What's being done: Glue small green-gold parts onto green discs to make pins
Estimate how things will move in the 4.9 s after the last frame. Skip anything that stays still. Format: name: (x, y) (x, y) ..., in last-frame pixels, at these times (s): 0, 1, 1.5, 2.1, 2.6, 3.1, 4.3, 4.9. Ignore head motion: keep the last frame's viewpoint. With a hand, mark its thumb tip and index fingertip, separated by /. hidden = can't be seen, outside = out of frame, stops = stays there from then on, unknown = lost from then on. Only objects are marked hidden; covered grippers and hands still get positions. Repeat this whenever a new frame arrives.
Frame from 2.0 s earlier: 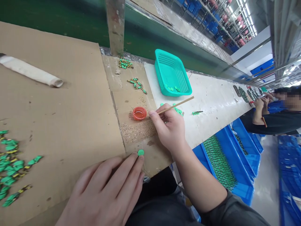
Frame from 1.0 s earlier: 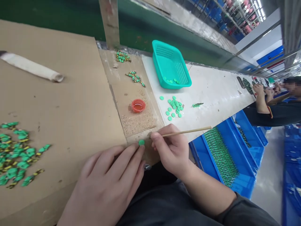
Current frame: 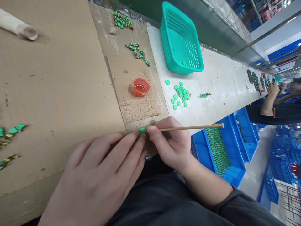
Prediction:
wooden glue applicator stick: (184, 128) (165, 150) (181, 156) (215, 174) (227, 172) (182, 161) (177, 118) (162, 116)
small green-gold part: hidden hidden hidden hidden hidden (153, 165) (149, 131) (151, 133)
left hand: (137, 156)/(143, 141) (130, 160)/(135, 145) unknown
right hand: (150, 127)/(154, 138) (150, 139)/(145, 145) (160, 143)/(155, 147) (176, 170)/(173, 175) unknown

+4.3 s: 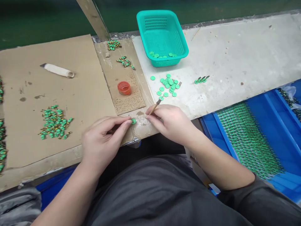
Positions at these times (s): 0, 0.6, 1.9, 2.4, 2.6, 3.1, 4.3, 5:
wooden glue applicator stick: (154, 108) (141, 107) (142, 108) (138, 110) (131, 115) (153, 106) (186, 127) (205, 131)
green disc: (134, 121) (134, 123) (136, 125) (136, 126) (136, 125) (136, 124) (163, 108) (192, 87)
small green-gold part: (132, 120) (134, 121) (134, 124) (135, 125) (135, 124) (135, 123) (163, 103) (194, 84)
left hand: (129, 121)/(130, 122) (131, 121)/(130, 122) (133, 126)/(132, 125) (132, 125)/(132, 127) (132, 125)/(132, 127) (131, 128)/(134, 124) (163, 104)/(158, 105) (210, 93)/(191, 91)
right hand: (145, 115)/(147, 121) (131, 118)/(135, 126) (133, 120)/(137, 127) (131, 122)/(133, 127) (132, 123)/(128, 128) (138, 117)/(139, 122) (175, 129)/(172, 133) (197, 136)/(197, 142)

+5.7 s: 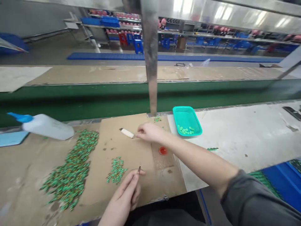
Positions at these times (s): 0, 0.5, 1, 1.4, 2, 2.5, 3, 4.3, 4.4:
wooden glue applicator stick: (137, 178) outside outside outside outside outside outside outside outside
white-handled craft knife: (127, 133) (127, 151) outside outside outside outside outside outside outside
left hand: (138, 173)/(143, 173) outside outside outside outside outside outside outside outside
right hand: (141, 133)/(144, 133) (123, 158)/(126, 160) outside outside outside outside outside outside outside

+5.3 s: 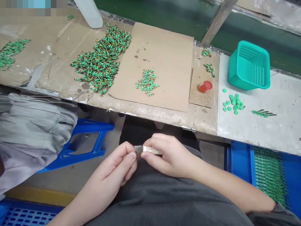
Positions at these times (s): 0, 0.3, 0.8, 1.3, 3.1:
white-handled craft knife: (149, 150) (148, 152) (153, 143) (151, 148) (154, 144)
left hand: (133, 153)/(129, 168) (135, 153)/(130, 166) (136, 153)/(131, 166) (138, 154)/(130, 165) (140, 152)/(133, 164)
right hand: (141, 154)/(144, 155) (141, 155)/(144, 157) (144, 149)/(146, 152) (143, 150)/(145, 154) (145, 145)/(148, 151)

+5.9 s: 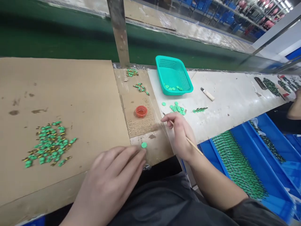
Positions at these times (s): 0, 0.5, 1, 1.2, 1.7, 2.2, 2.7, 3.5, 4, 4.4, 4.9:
wooden glue applicator stick: (184, 135) (171, 94) (170, 94) (169, 93) (168, 90) (165, 93) (161, 94) (172, 96) (172, 139) stops
green disc: (144, 145) (147, 139) (146, 142) stops
right hand: (170, 118)/(160, 120) (153, 95)/(150, 101) (151, 100)/(152, 105) (150, 100)/(150, 106) (147, 97)/(148, 105) (141, 101)/(145, 112) (138, 103)/(143, 113) (144, 106)/(146, 114) (147, 141)/(146, 141) (148, 142)/(147, 142) (144, 140)/(147, 143)

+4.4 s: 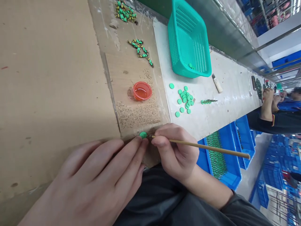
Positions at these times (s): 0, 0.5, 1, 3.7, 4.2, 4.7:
wooden glue applicator stick: (198, 146) (197, 149) (235, 87) (196, 148) (198, 144) (208, 151)
right hand: (151, 141)/(155, 145) (149, 140)/(153, 145) (171, 94)/(172, 100) (152, 142)/(152, 146) (156, 138)/(156, 141) (163, 141)/(161, 146)

